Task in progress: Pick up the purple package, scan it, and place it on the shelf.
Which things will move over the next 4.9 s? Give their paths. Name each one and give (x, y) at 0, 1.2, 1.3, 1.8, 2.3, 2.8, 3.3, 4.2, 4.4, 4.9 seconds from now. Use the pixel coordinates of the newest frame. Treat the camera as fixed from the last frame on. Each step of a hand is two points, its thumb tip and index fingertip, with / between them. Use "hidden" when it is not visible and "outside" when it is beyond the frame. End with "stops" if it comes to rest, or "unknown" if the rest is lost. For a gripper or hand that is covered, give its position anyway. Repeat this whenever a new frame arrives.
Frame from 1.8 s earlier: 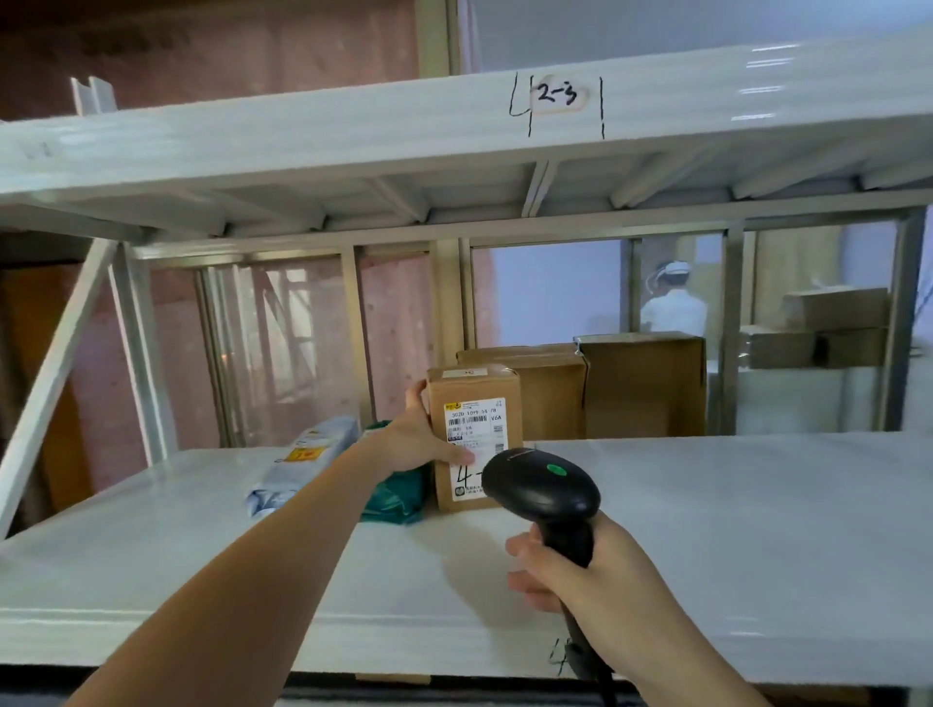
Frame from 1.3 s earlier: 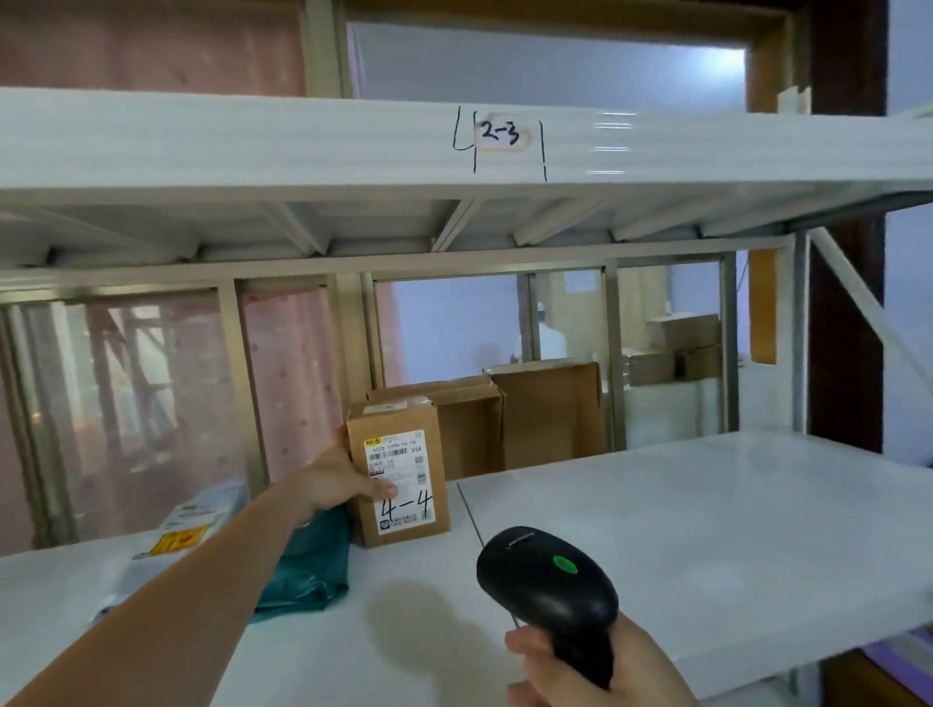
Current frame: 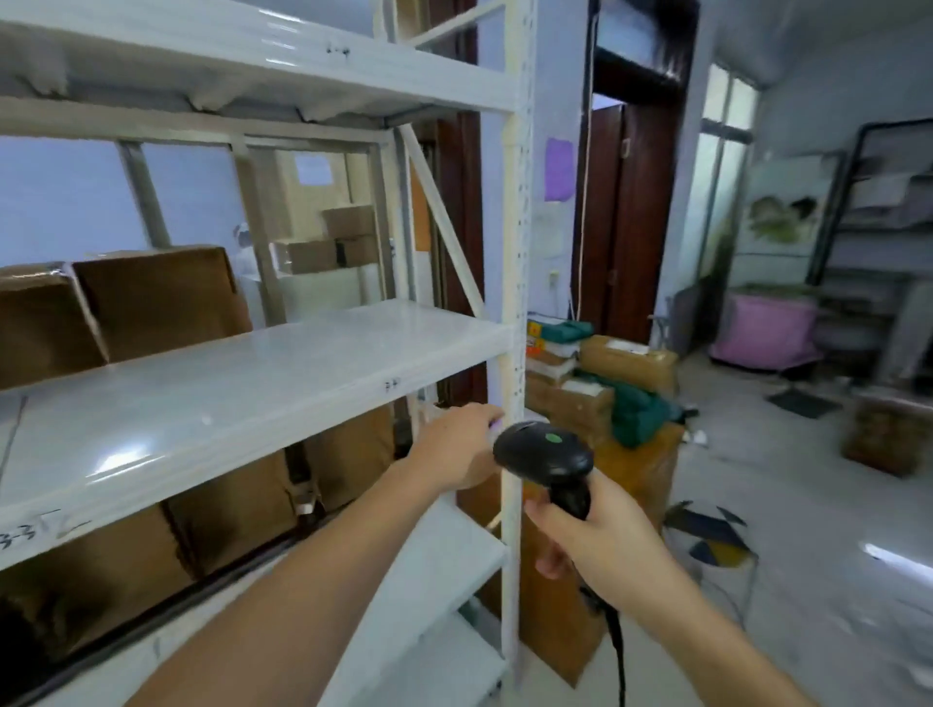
black handheld barcode scanner: (554, 469) (656, 385) (649, 381) (600, 383) (576, 392) (566, 397) (568, 392) (577, 366) (580, 365) (588, 365)
purple mailer package marked 3-2: hidden (505, 441) (505, 441) (505, 441) (505, 441) (504, 450) (514, 431) (552, 398) stops
left hand: (504, 452)/(503, 426) (606, 420)/(596, 410) (601, 417)/(588, 416) (559, 417)/(549, 419) (523, 431)/(513, 437) (502, 447)/(488, 466) (513, 424)/(502, 427) (554, 388)/(549, 391) stops
right hand: (527, 497)/(534, 493) (648, 397)/(652, 392) (642, 394)/(645, 387) (598, 393)/(601, 390) (575, 401)/(579, 400) (565, 406)/(566, 403) (567, 400)/(569, 400) (574, 374)/(581, 374) (577, 373)/(583, 374) (586, 372)/(591, 378)

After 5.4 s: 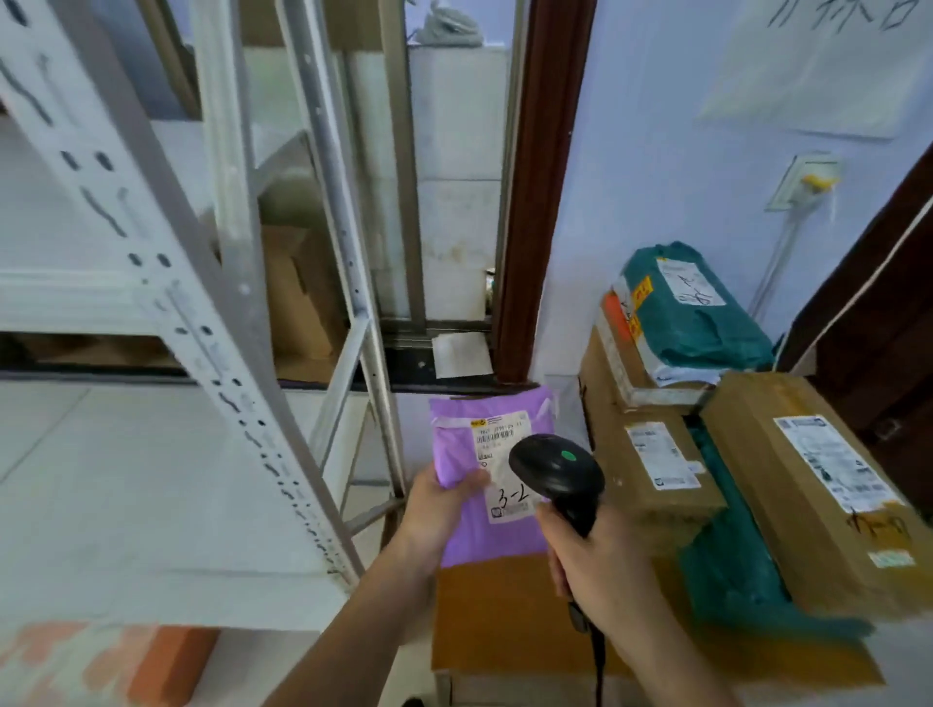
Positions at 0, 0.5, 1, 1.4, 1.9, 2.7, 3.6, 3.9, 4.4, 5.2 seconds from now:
black handheld barcode scanner: (564, 483) (299, 675) outside outside outside outside outside outside outside outside
purple mailer package marked 3-2: (493, 475) (214, 676) outside outside outside outside outside outside outside outside
left hand: (487, 480)/(486, 468) (222, 663)/(221, 630) outside outside outside outside outside outside outside outside
right hand: (536, 508)/(543, 536) outside outside unknown

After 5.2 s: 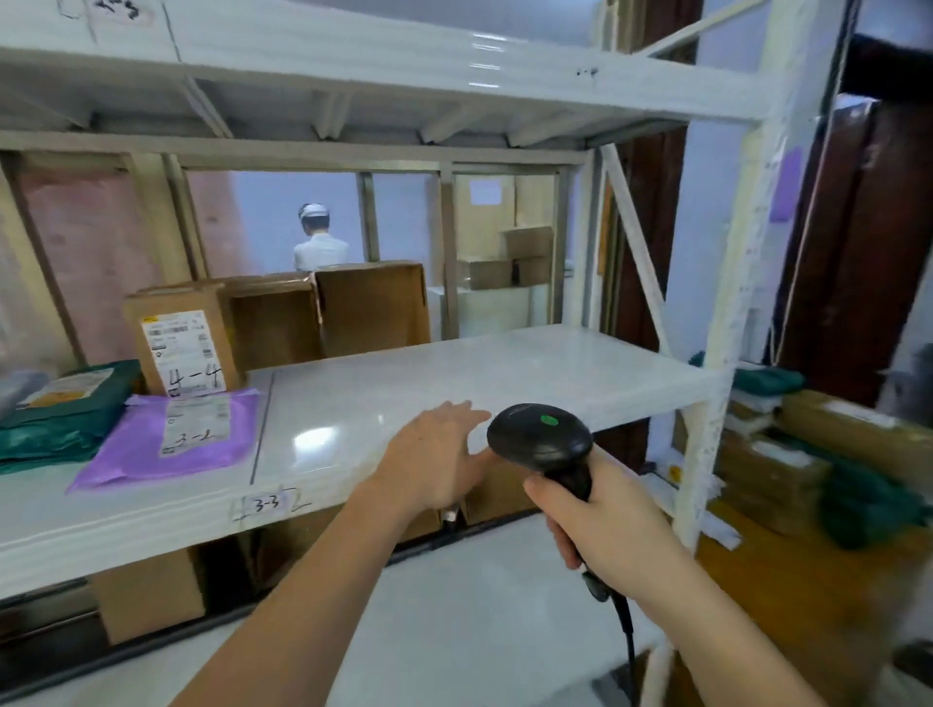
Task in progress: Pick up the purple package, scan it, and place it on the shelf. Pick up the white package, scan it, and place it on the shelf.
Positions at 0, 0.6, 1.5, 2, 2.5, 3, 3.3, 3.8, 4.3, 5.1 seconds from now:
black handheld barcode scanner: (551, 452) outside outside (907, 421) (834, 414) (785, 436) (778, 438) (778, 441) (769, 426) (768, 410)
long narrow white package marked 2-2: (700, 518) (700, 518) (700, 518) (700, 518) (700, 518) (700, 518) (700, 518) (694, 506) (704, 463) (718, 418)
left hand: (501, 439)/(491, 404) (866, 505)/(831, 457) (851, 456)/(812, 435) (826, 439)/(786, 425) (766, 440)/(735, 438) (713, 495)/(685, 496) (712, 515)/(686, 521) (711, 515)/(705, 523) (742, 475)/(733, 493) (754, 458)/(768, 457)
right hand: (531, 479)/(545, 496) outside outside (896, 429)/(903, 432) (830, 422)/(833, 425) (783, 447)/(775, 434) (775, 449)/(770, 435) (778, 449)/(772, 444) (766, 434)/(768, 433) (766, 420)/(775, 424)

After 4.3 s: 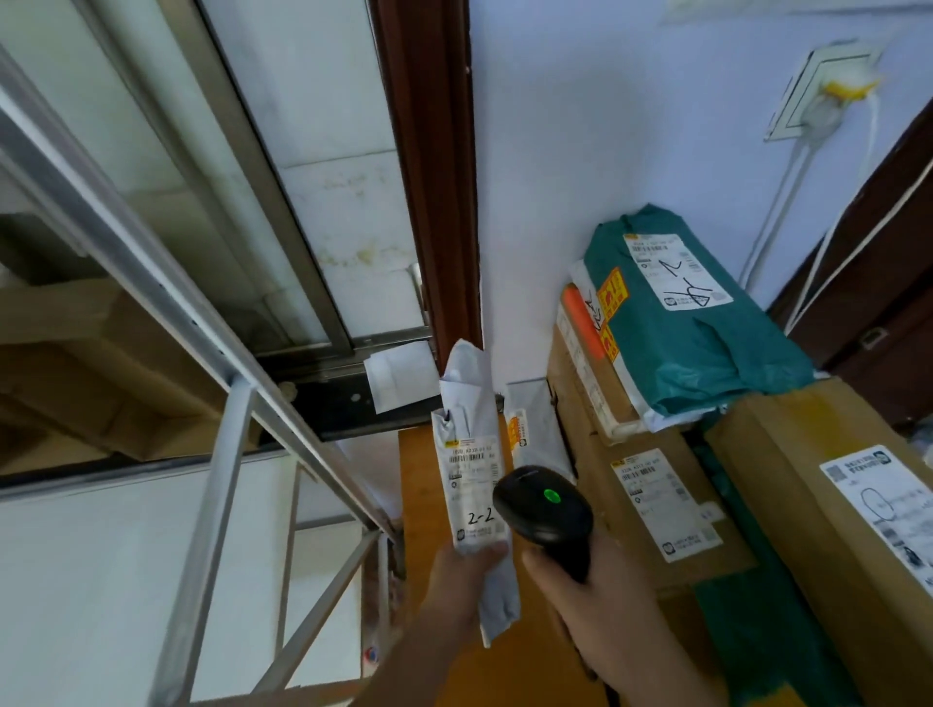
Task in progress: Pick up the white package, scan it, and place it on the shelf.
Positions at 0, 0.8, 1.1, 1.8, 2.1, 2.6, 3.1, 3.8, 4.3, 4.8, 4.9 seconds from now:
black handheld barcode scanner: (551, 520) (522, 516) (521, 543) outside outside outside hidden hidden hidden hidden hidden
long narrow white package marked 2-2: (475, 481) (489, 428) (490, 437) (478, 517) (467, 656) outside outside hidden hidden hidden hidden
left hand: (513, 541)/(502, 549) (497, 560)/(510, 586) (485, 566)/(498, 595) outside outside outside outside unknown
right hand: (517, 547)/(529, 544) (486, 549)/(501, 574) (479, 571)/(489, 609) outside outside outside unknown

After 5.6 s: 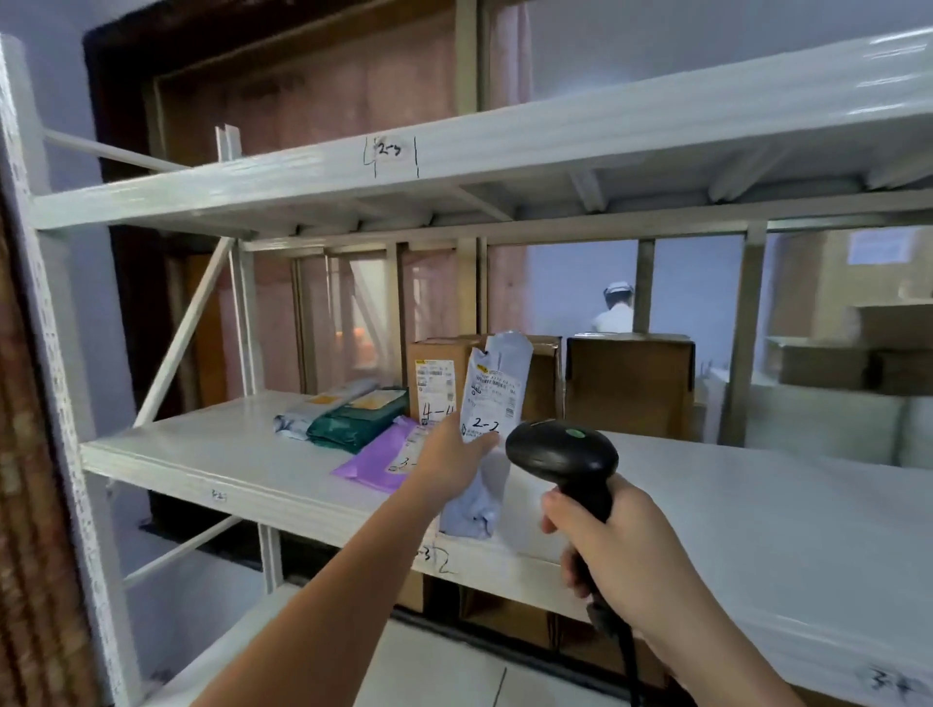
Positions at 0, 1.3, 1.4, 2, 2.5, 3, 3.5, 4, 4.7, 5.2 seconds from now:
black handheld barcode scanner: (571, 465) (673, 526) (760, 576) hidden hidden hidden hidden outside outside outside
long narrow white package marked 2-2: (487, 423) (458, 446) (458, 446) hidden hidden hidden hidden hidden hidden hidden
left hand: (494, 432)/(488, 418) (678, 529)/(670, 534) (748, 564)/(749, 555) unknown
right hand: (548, 496)/(550, 511) (637, 552)/(643, 575) (713, 599)/(720, 622) unknown

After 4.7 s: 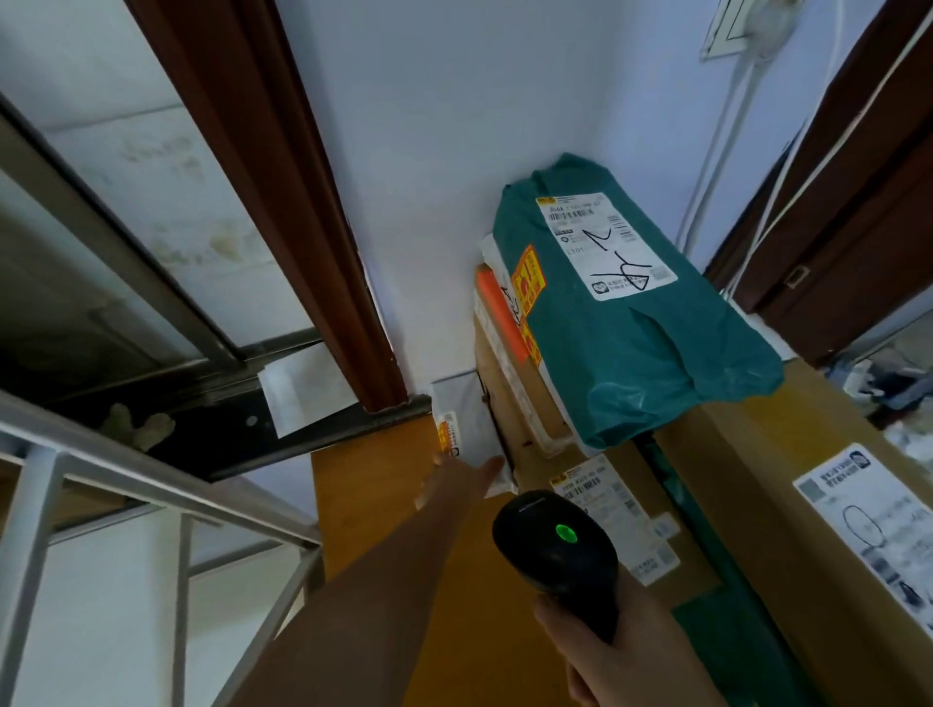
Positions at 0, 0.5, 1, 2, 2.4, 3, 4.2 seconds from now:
black handheld barcode scanner: (564, 557) (572, 578) (579, 609) (522, 644) (533, 656) (516, 648) outside
flat white package with orange sticker: (469, 430) (471, 437) (460, 454) (440, 546) (440, 549) (422, 496) (400, 703)
left hand: (502, 457)/(436, 461) (494, 466)/(471, 485) (490, 484)/(445, 489) (420, 569)/(379, 529) (435, 572)/(382, 551) (360, 518)/(362, 513) outside
right hand: (528, 598)/(544, 529) (531, 618)/(558, 530) (537, 668)/(553, 597) (483, 699)/(501, 706) outside outside outside

